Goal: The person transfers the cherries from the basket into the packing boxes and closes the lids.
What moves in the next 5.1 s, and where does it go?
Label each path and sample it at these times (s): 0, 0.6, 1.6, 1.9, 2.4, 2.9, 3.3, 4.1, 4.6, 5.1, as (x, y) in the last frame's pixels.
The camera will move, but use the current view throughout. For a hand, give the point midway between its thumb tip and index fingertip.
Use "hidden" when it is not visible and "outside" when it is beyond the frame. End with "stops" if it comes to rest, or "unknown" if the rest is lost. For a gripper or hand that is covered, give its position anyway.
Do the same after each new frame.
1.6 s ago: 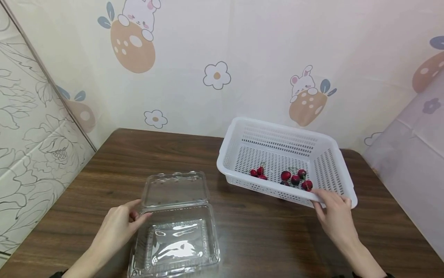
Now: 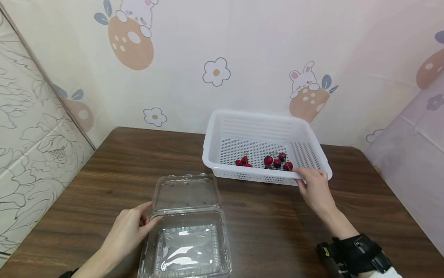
white plastic basket: (266, 148) (265, 148) (265, 148) (261, 148) (257, 148) stops
clear plastic clamshell box: (187, 224) (202, 231) (242, 234) (245, 234) (254, 234) stops
left hand: (163, 212) (178, 218) (220, 221) (222, 225) (231, 225) (234, 221) (233, 219) (232, 212) (226, 195) (221, 179)
right hand: (301, 177) (302, 177) (301, 177) (296, 176) (292, 176) (291, 176) (291, 177) (292, 176) (293, 175) (296, 176)

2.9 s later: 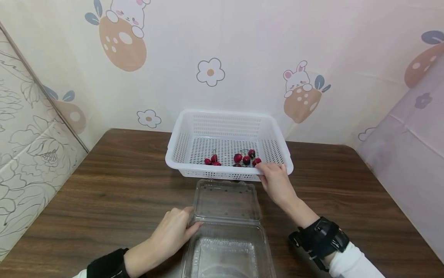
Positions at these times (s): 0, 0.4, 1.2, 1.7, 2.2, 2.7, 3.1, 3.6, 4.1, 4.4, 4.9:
left hand: (204, 220) (203, 218) (202, 211) (196, 195) (191, 179) (197, 170) stops
right hand: (263, 173) (263, 174) (264, 173) (264, 173) (267, 173) (269, 173) (267, 166) (266, 159) (263, 156) stops

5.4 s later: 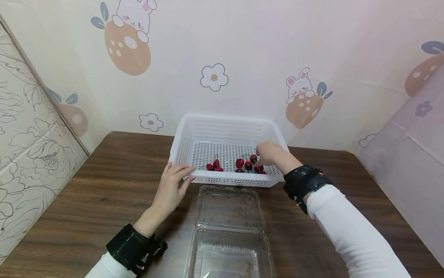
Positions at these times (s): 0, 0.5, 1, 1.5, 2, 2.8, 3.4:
right hand: (264, 162) (262, 163) (260, 162) (262, 162) (264, 161) (266, 159) (268, 153)

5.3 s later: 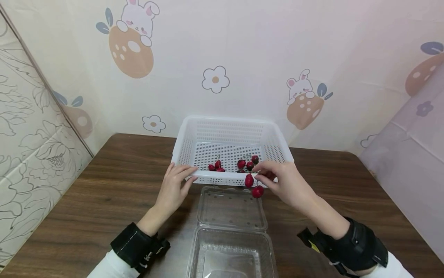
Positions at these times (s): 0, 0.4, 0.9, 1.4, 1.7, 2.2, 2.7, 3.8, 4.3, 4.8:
pair of red cherries: (253, 186) (250, 204) (248, 226) (246, 242) (246, 247) (246, 255) (247, 262) (246, 256) stops
right hand: (262, 178) (257, 196) (252, 220) (247, 236) (246, 242) (244, 252) (245, 259) (244, 252) (247, 240) (251, 216)

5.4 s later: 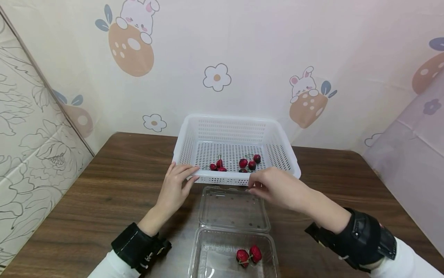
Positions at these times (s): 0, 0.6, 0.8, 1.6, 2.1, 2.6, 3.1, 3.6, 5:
right hand: (258, 193) (261, 176) (262, 170) (262, 165) (262, 166) (262, 171) (261, 173) (259, 175) (259, 167)

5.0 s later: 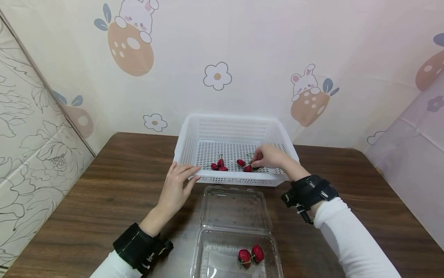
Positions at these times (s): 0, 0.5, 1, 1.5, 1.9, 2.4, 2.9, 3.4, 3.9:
pair of red cherries: (251, 165) (252, 161) (252, 157) (255, 152) (255, 158) (248, 179) (242, 209) (240, 238) (240, 250)
right hand: (260, 166) (261, 159) (262, 153) (266, 148) (266, 156) (261, 177) (254, 209) (248, 237) (247, 251)

